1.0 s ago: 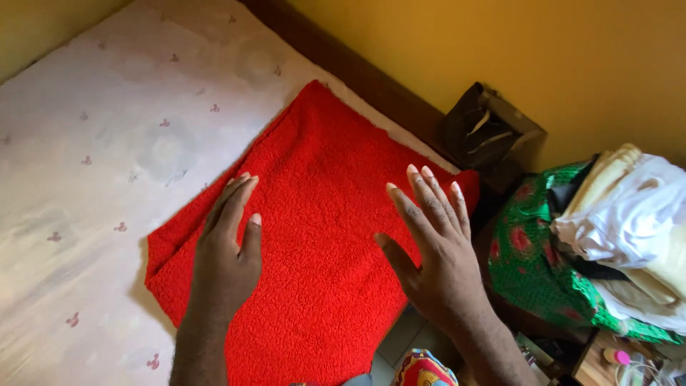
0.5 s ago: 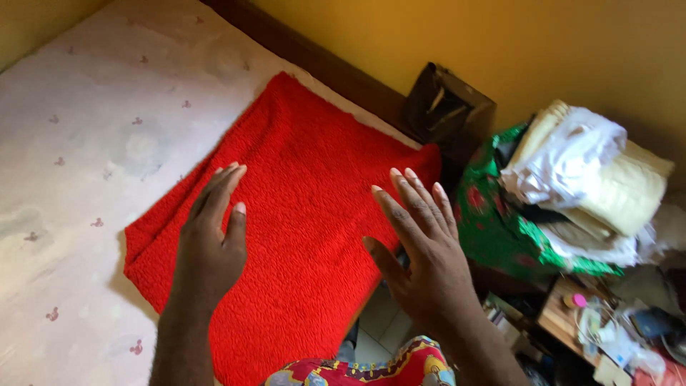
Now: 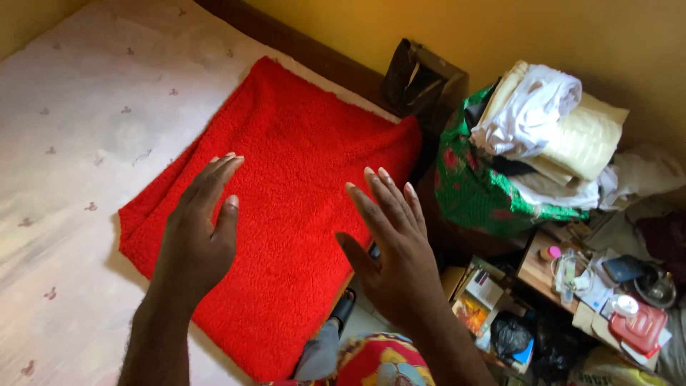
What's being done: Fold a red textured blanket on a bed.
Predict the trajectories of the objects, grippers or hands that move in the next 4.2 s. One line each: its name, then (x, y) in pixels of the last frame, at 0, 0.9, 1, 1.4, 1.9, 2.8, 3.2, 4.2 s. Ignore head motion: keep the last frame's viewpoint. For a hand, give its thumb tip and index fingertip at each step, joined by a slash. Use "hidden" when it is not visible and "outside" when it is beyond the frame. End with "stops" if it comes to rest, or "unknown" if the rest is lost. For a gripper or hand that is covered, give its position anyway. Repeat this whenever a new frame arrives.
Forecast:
red textured blanket: (273, 209) (273, 209) (273, 209) (273, 209) (273, 209) (260, 194) (257, 194) (231, 195)
left hand: (232, 201)/(237, 158) (131, 253)/(136, 216) (121, 246)/(125, 213) (132, 224)/(134, 201) (183, 220)/(176, 204) (174, 224)/(170, 214) (169, 238)/(180, 220) (108, 228)/(94, 226)
right hand: (339, 238)/(353, 183) (239, 269)/(244, 229) (228, 265)/(232, 227) (226, 234)/(229, 205) (226, 229)/(229, 208) (203, 234)/(199, 212) (201, 233)/(203, 209) (185, 238)/(181, 213)

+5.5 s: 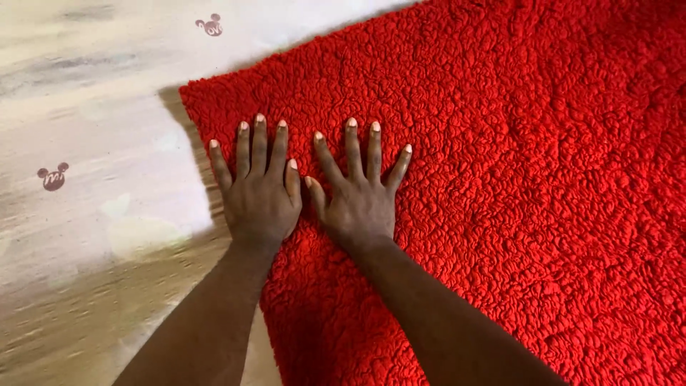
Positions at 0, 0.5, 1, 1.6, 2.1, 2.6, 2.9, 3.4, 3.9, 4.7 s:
red textured blanket: (514, 188) (547, 195) (565, 232) (627, 355) outside outside outside hidden hidden hidden
left hand: (293, 164)/(279, 126) (295, 160)/(282, 121) (302, 199)/(279, 161) (358, 364)/(333, 314) outside outside outside outside unknown
right hand: (309, 183)/(319, 137) (316, 192)/(327, 145) (319, 244)/(334, 189) outside/(398, 326) outside outside outside outside unknown

